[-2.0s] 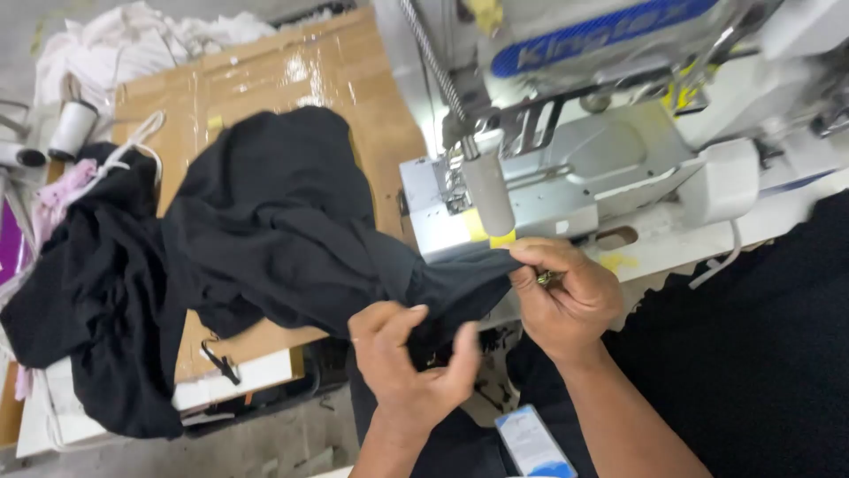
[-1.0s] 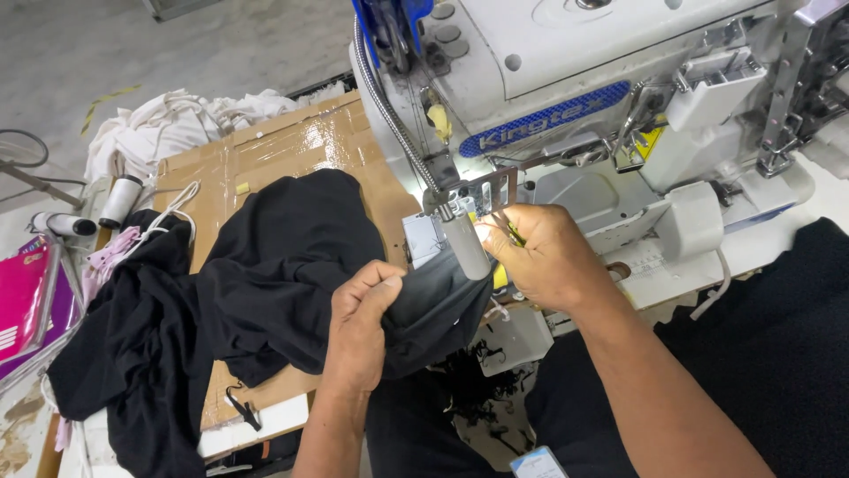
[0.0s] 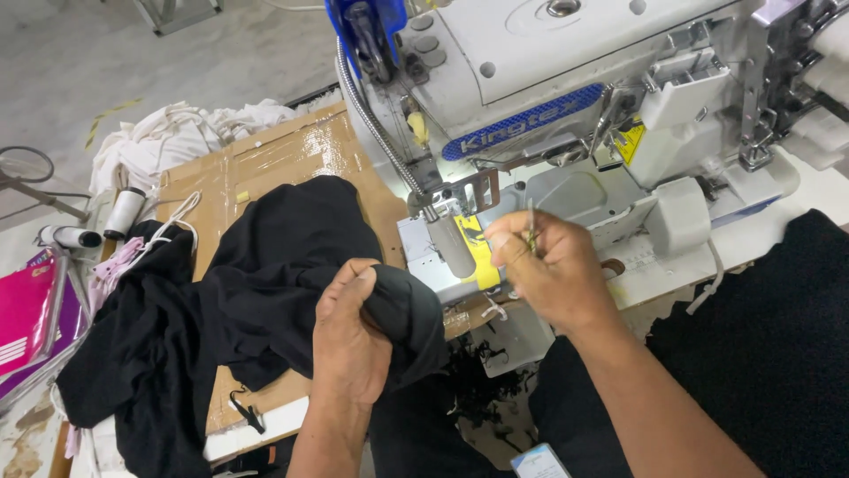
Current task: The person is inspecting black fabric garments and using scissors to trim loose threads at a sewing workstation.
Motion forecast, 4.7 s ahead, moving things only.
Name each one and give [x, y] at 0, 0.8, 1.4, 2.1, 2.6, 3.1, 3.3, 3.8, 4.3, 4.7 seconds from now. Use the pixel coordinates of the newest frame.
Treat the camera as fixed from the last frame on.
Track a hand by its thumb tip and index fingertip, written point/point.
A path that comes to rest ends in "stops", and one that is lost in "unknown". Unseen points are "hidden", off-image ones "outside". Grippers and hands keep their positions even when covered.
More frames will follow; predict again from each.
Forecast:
black fabric garment: [302, 281] [318, 288] [311, 277] [308, 282] [339, 293] [332, 290] [333, 287] [343, 275] [349, 288] [347, 290]
yellow-handled thread snips: [531, 234] [503, 245] [488, 284] [446, 319] [504, 256] [501, 237] [505, 238] [509, 231] [533, 244] [514, 277]
left hand: [370, 272]/[378, 278] [375, 263]/[360, 304] [429, 274]/[437, 281] [313, 310]/[336, 300] [353, 312]/[357, 337] [425, 267]/[435, 264] [452, 287]/[447, 262] [407, 249]/[425, 250] [445, 262]/[458, 243] [455, 263]/[478, 254]
right hand: [501, 241]/[488, 244] [478, 249]/[458, 248] [449, 290]/[477, 296] [400, 330]/[403, 314] [476, 249]/[475, 279] [479, 230]/[470, 251] [474, 225]/[478, 249] [477, 218]/[497, 259] [539, 262]/[517, 218] [481, 273]/[491, 241]

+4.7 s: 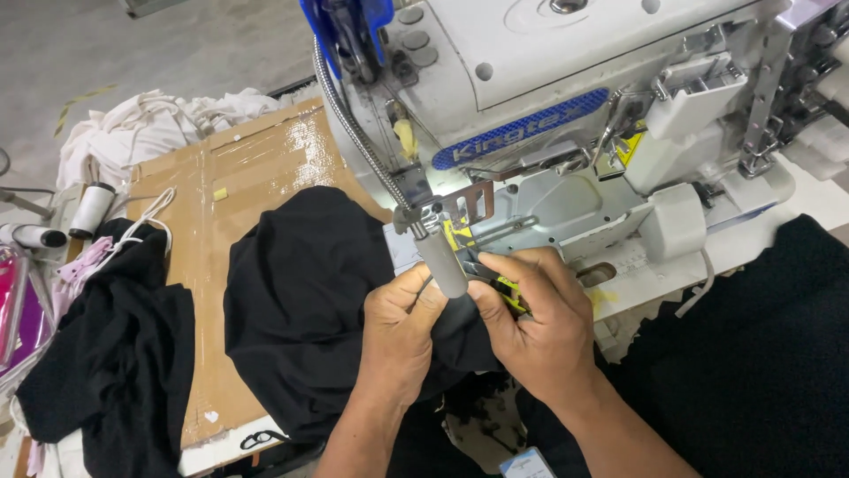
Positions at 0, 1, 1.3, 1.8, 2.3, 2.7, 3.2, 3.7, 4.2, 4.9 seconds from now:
yellow-handled thread snips: [509, 292] [524, 271] [521, 262] [517, 256] [507, 280] [499, 280] [499, 282] [519, 270] [497, 278] [508, 288]
left hand: [447, 276]/[472, 266] [411, 264]/[425, 243] [407, 261]/[419, 251] [412, 263]/[427, 251] [438, 267]/[466, 255] [440, 264]/[468, 254] [437, 262]/[463, 245] [437, 261]/[463, 246] [436, 260]/[454, 254] [440, 262]/[456, 261]
right hand: [475, 288]/[486, 254] [488, 277]/[476, 261] [485, 270]/[471, 255] [481, 251]/[477, 236] [475, 277]/[483, 238] [472, 272]/[478, 239] [472, 270]/[480, 238] [487, 260]/[498, 230] [470, 260]/[470, 240] [460, 296]/[469, 256]

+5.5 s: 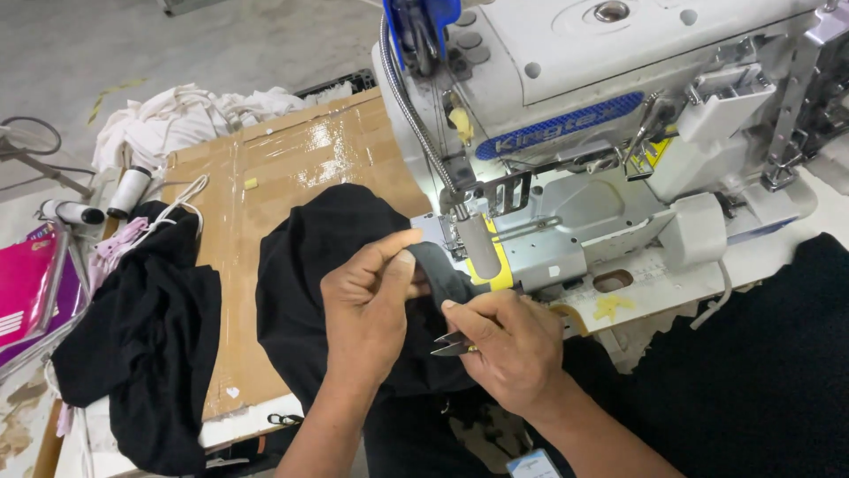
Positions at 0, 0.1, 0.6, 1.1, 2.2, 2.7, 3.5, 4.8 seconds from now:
yellow-handled thread snips: [459, 344] [462, 344] [511, 290] [528, 287] [517, 277] [513, 278] [522, 277] [500, 283]
left hand: [406, 256]/[423, 234] [444, 275]/[416, 229] [466, 293]/[441, 226] [469, 300]/[442, 231] [470, 282]/[451, 217] [467, 284]/[454, 218] [467, 290]/[468, 228] [468, 299]/[473, 226]
right hand: [457, 314]/[447, 302] [457, 317]/[450, 305] [481, 285]/[480, 265] [501, 278]/[504, 287] [492, 277]/[501, 255] [484, 268]/[499, 259] [483, 279]/[492, 262] [483, 282]/[476, 280]

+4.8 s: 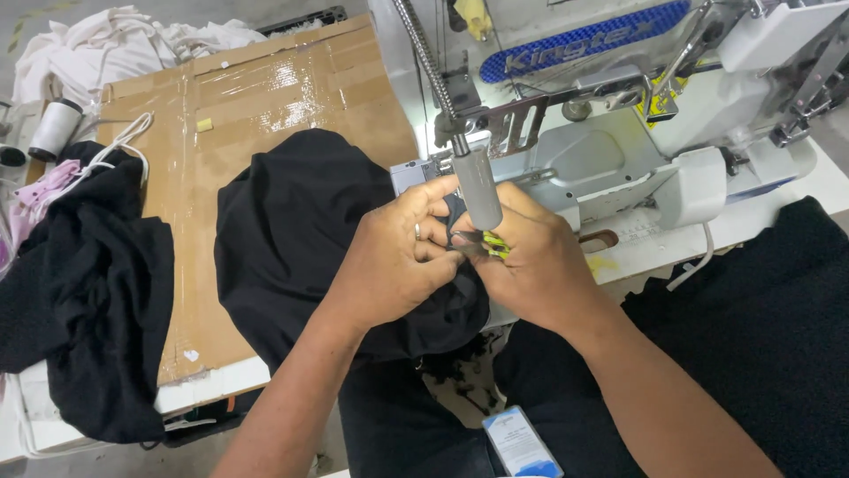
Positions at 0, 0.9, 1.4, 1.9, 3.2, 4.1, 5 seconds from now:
black fabric garment: [318, 250] [277, 232] [214, 252] [205, 255] [252, 244] [237, 253] [231, 251]
yellow-handled thread snips: [488, 242] [838, 235] hidden hidden [428, 292] [611, 271] [647, 330]
left hand: [453, 258]/[461, 178] [71, 117]/[185, 106] [146, 193]/[143, 176] [270, 367]/[266, 354] [229, 132]/[238, 153] [251, 193]/[258, 215] [304, 212]/[309, 226]
right hand: [470, 241]/[463, 238] [734, 192]/[730, 185] unknown

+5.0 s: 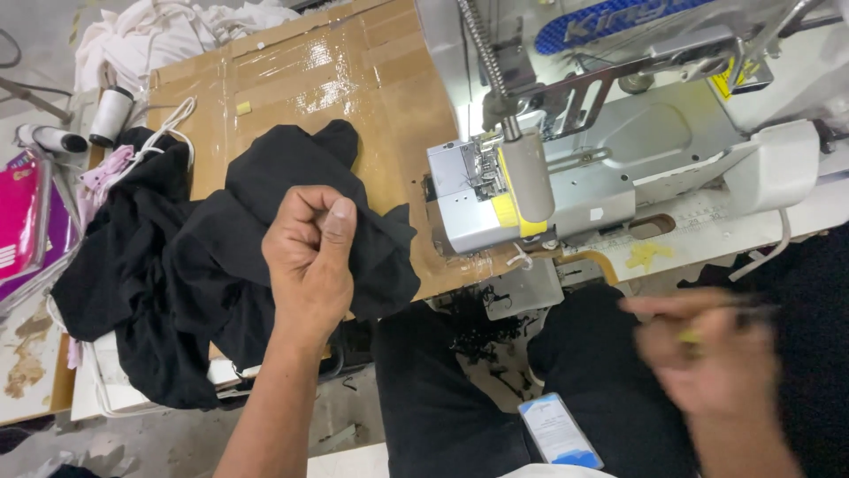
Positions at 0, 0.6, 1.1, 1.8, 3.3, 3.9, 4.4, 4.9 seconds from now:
black fabric garment: [272, 239] [269, 234] [287, 234] [250, 239] [302, 248] [306, 251] [308, 250] [298, 237]
yellow-handled thread snips: [710, 329] [641, 242] [644, 243] [456, 272] [739, 193] [538, 297] [538, 304] [557, 208]
left hand: [342, 202]/[346, 215] [350, 169]/[364, 184] [380, 178]/[392, 196] [326, 197]/[349, 212] [416, 222]/[424, 245] [483, 312]/[485, 298] [479, 317]/[475, 322] [485, 215]/[481, 223]
right hand: [719, 322]/[648, 306] [580, 235]/[550, 247] [601, 244]/[568, 253] [408, 244]/[384, 235] [695, 187]/[675, 220] [511, 298]/[492, 319] [499, 299]/[524, 343] [502, 174]/[540, 263]

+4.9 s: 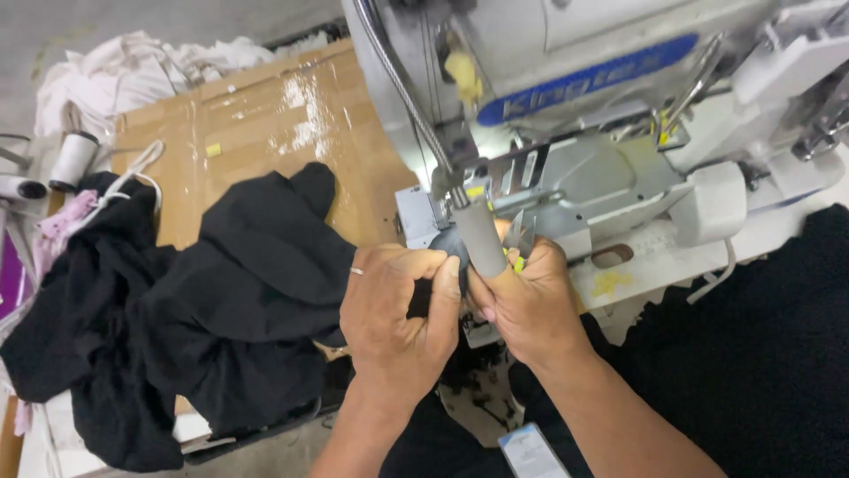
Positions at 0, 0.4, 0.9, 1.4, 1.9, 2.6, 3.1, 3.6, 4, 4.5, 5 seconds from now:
black fabric garment: [265, 285] [261, 278] [258, 283] [248, 300] [267, 293] [264, 291] [263, 291] [267, 289] [270, 291] stops
yellow-handled thread snips: [517, 252] [513, 259] [511, 285] [510, 294] [503, 300] [515, 330] [507, 293] [541, 265] [706, 281] [541, 312] [500, 293]
left hand: [450, 261]/[446, 269] [450, 263]/[446, 260] [438, 280]/[432, 291] [345, 230]/[341, 236] [442, 312]/[440, 311] [409, 290]/[395, 303] [451, 319]/[459, 297] [411, 261]/[421, 261] [393, 243]/[401, 271] [416, 280]/[424, 271] [449, 339]/[429, 316]
right hand: [464, 221]/[504, 305] [465, 232]/[498, 303] [478, 274]/[489, 303] [474, 289]/[483, 315] [462, 292]/[492, 339] [475, 318]/[488, 334] [474, 289]/[478, 317] [503, 257]/[499, 285] [672, 282]/[644, 300] [529, 318]/[494, 328] [466, 294]/[482, 321]

